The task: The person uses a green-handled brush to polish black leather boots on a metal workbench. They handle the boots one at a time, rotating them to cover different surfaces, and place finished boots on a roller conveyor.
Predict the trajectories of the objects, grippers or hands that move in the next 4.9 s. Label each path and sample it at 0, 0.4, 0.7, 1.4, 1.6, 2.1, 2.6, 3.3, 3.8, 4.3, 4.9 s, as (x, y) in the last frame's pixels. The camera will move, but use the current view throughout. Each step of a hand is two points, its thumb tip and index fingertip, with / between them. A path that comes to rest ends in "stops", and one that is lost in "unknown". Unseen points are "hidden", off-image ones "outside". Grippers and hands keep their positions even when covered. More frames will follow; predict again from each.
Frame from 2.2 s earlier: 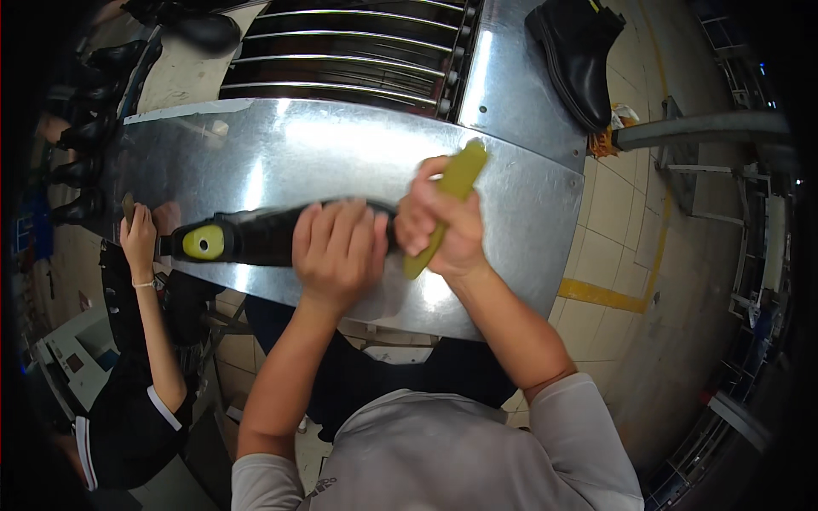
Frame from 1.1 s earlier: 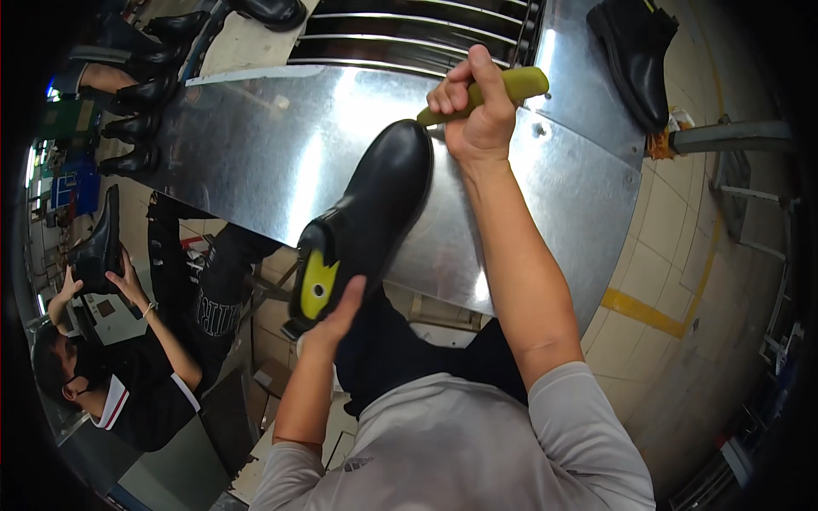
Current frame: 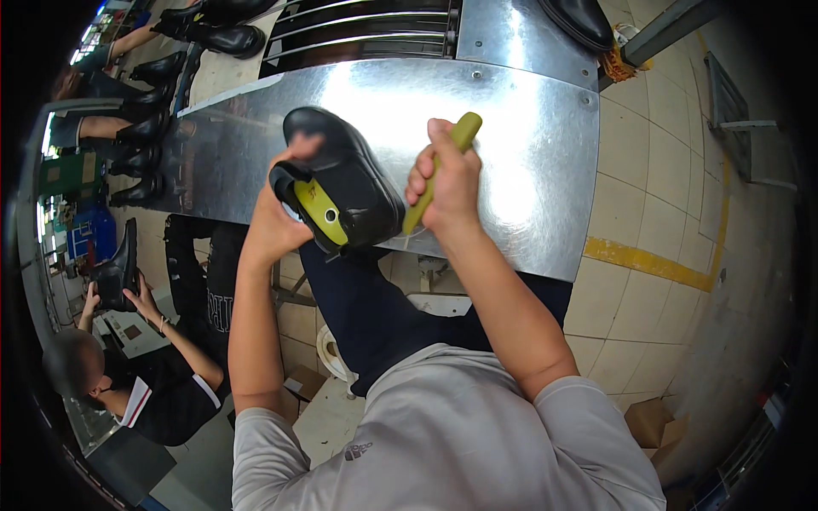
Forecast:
green-handled brush: (441, 174) (386, 104) (460, 125) (415, 107) (413, 133) (376, 165) (466, 240) (473, 178) (517, 121) stops
black leather ankle boot: (339, 183) (342, 190) (343, 208) (354, 215) (340, 207) (321, 215) (339, 209) (357, 181) (358, 206) (389, 223) outside
left hand: (342, 221)/(317, 148) (353, 216)/(306, 164) (355, 232)/(305, 210) (373, 213)/(355, 201) (337, 194)/(327, 180) (294, 200)/(291, 182) (320, 171)/(296, 168) (255, 154)/(297, 121) (275, 223)/(277, 192) (392, 265)/(357, 239) outside
right hand: (438, 123)/(432, 127) (360, 70)/(367, 78) (471, 71)/(433, 76) (388, 79)/(381, 112) (392, 91)/(376, 130) (348, 142)/(343, 177) (467, 212)/(440, 234) (456, 140)/(464, 130) (490, 84)/(495, 74) (493, 88)/(491, 75) (495, 81)/(499, 88)

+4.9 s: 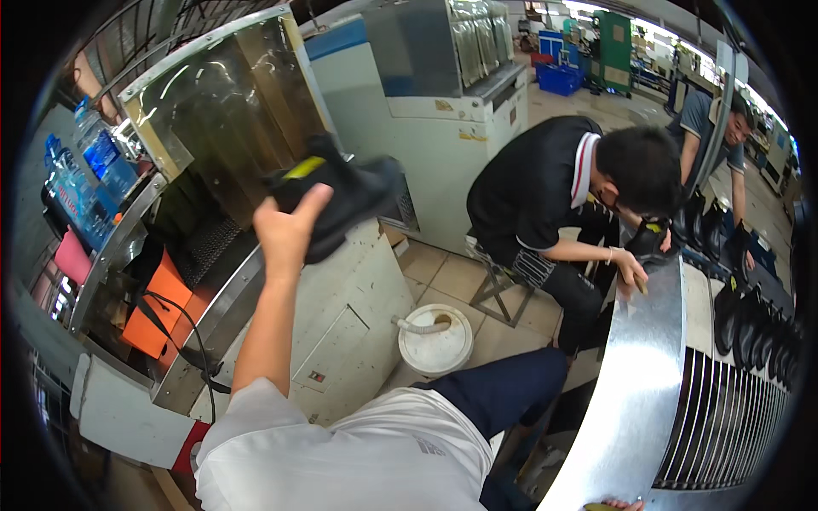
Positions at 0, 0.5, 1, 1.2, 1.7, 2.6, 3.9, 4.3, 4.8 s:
green-handled brush: (614, 510) (615, 510) (616, 509) (616, 509) (624, 495) (616, 505) outside (639, 421) (655, 480)
black leather ankle boot: outside outside outside outside outside outside (671, 499) (652, 403) (630, 407)
left hand: (325, 186)/(308, 180) (261, 160)/(246, 162) (313, 148)/(278, 135) (527, 277)/(541, 257) (549, 378)/(565, 356) (587, 319)/(595, 307) (638, 364)/(648, 346) (604, 457)/(634, 423) (623, 416)/(622, 411)
right hand: (641, 501)/(634, 503) (637, 502)/(643, 500) (641, 501)/(644, 499) (636, 498)/(641, 495) (624, 482)/(631, 492) (626, 492)/(634, 496) (685, 501)/outside (636, 420)/(659, 417) (672, 462)/(673, 462)

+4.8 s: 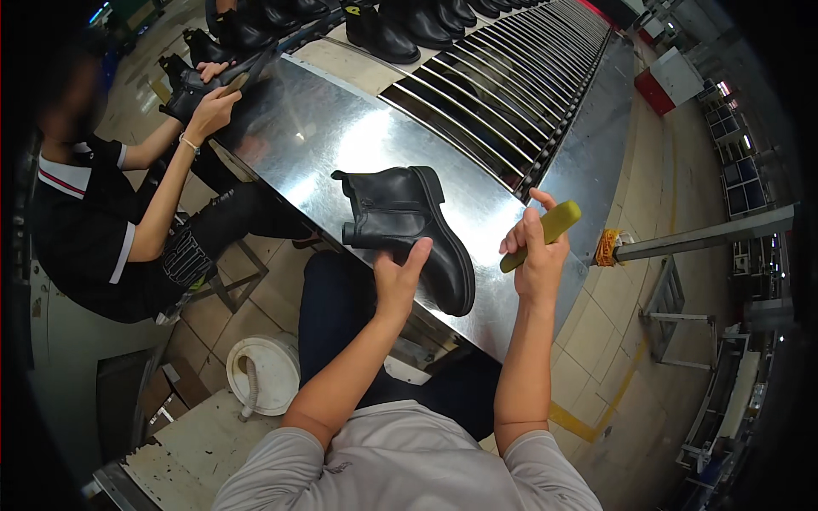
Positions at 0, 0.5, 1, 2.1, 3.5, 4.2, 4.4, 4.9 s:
green-handled brush: (539, 236) (500, 167) (473, 150) (466, 141) (478, 141) (496, 187) (502, 220) (470, 370)
black leather ankle boot: (412, 230) (414, 209) (407, 206) (408, 208) (414, 208) (417, 213) (419, 214) (427, 217)
left hand: (419, 240)/(410, 229) (415, 218)/(400, 195) (408, 218)/(397, 204) (406, 207)/(401, 201) (408, 209)/(400, 199) (411, 210)/(403, 200) stops
right hand: (532, 209)/(528, 197) (504, 135)/(486, 147) (472, 123)/(457, 142) (447, 123)/(457, 124) (463, 114)/(460, 132) (491, 161)/(478, 180) (501, 203)/(484, 218) (433, 349)/(433, 341)

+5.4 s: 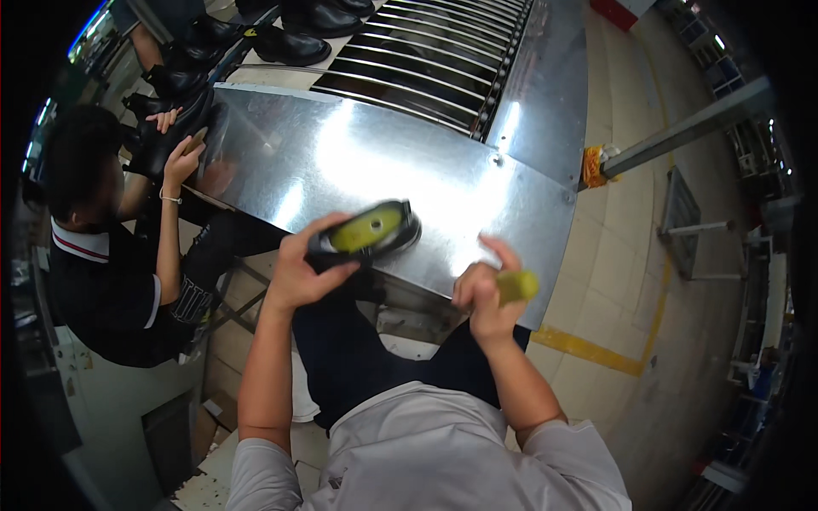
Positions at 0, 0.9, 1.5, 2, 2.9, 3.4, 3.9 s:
green-handled brush: (502, 291) (417, 210) (389, 192) (362, 193) (519, 169) (504, 202) (404, 158)
black leather ankle boot: (366, 238) (321, 285) (337, 285) (345, 283) (400, 247) (407, 254) (399, 245)
left hand: (351, 264)/(344, 214) (324, 317)/(298, 278) (351, 317)/(324, 278) (348, 301)/(337, 276) (398, 288)/(420, 271) (404, 301)/(422, 270) (414, 300)/(436, 275)
right hand: (473, 279)/(480, 234) (410, 179)/(403, 201) (370, 170)/(374, 191) (334, 177)/(349, 191) (494, 143)/(489, 158) (482, 180)/(483, 199) (374, 157)/(387, 171)

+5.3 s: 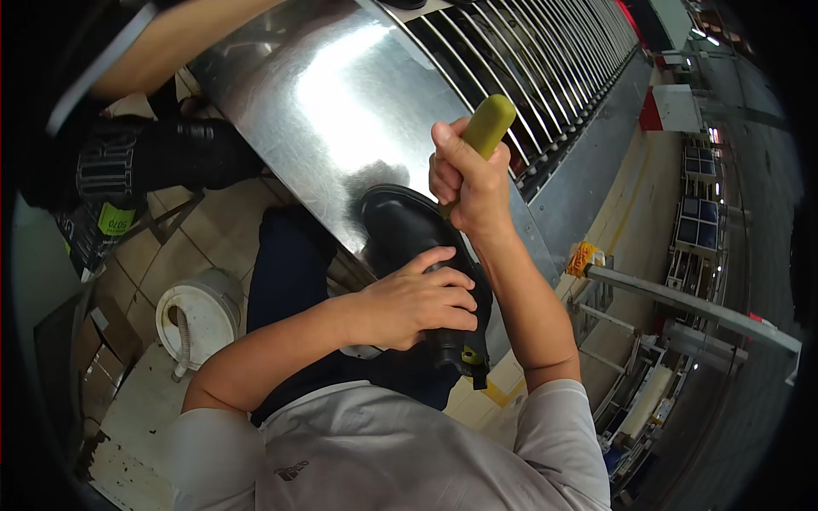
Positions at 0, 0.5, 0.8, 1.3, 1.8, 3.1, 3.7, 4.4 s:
green-handled brush: (474, 151) (485, 127) (652, 309) (518, 347) (513, 351) (530, 292) (514, 308) (513, 316)
black leather ankle boot: (426, 268) (437, 263) (482, 255) (458, 280) (395, 250) (411, 293) (426, 278) (426, 278)
black leather ankle boot: hidden hidden outside outside outside outside (381, 127) (608, 226)
left hand: (426, 330)/(470, 327) (439, 314)/(479, 301) (493, 293)/(484, 251) (487, 307)/(478, 254) (404, 221)/(425, 204) (486, 338)/(498, 305) (404, 158)/(385, 109) (590, 240)/(585, 208)
right hand: (437, 126)/(450, 151) (463, 89)/(464, 109) (679, 290)/(661, 288) (532, 327)/(521, 326) (529, 332)/(517, 325) (535, 272)/(530, 277) (510, 296)/(504, 287) (518, 298)/(510, 288)

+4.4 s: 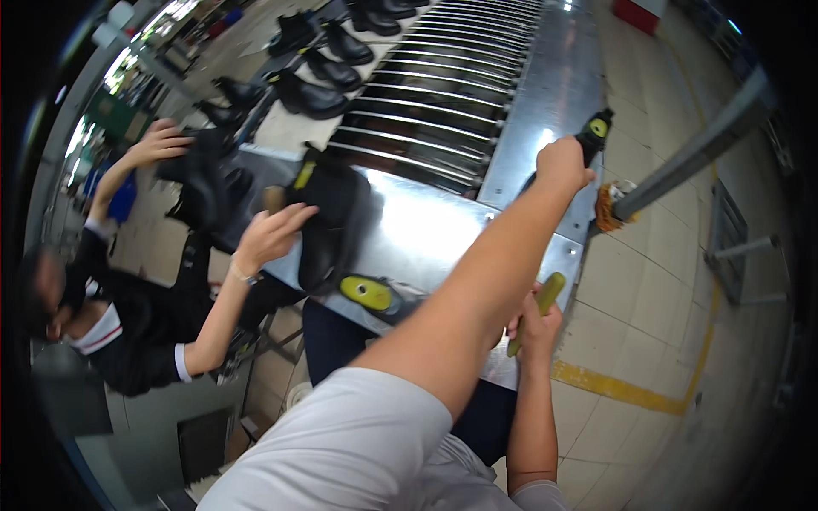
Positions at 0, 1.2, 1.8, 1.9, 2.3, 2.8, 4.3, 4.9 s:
green-handled brush: (536, 313) (543, 316) (542, 315) (536, 317) (434, 331) (431, 324) (443, 302) (545, 314)
black leather ankle boot: (390, 303) (390, 303) (390, 303) (390, 303) (416, 309) (423, 304) (443, 283) (430, 289)
black leather ankle boot: (578, 151) (591, 178) stops
black leather ankle boot: (330, 217) (533, 181) (541, 178) stops
black leather ankle boot: hidden (299, 216) (299, 216) (299, 216) (299, 216) (299, 216) (393, 255) (366, 253)
black leather ankle boot: hidden hidden (244, 188) (244, 188) (244, 188) (281, 201) (342, 232) (321, 233)
black leather ankle boot: hidden hidden hidden hidden (242, 175) (250, 191) (306, 218) (285, 229)
left hand: (590, 179)/(563, 154) (562, 127)/(543, 110) (262, 219)/(261, 214) (265, 247)/(254, 247) (256, 220)/(229, 206) (260, 201)/(246, 198) (325, 228)/(305, 204) (462, 303)/(399, 251)
right hand: (524, 291)/(520, 285) (532, 297)/(527, 287) (533, 298)/(527, 285) (513, 307)/(517, 286) (428, 328)/(424, 288) (427, 320)/(436, 281) (428, 294)/(453, 261) (517, 305)/(542, 288)

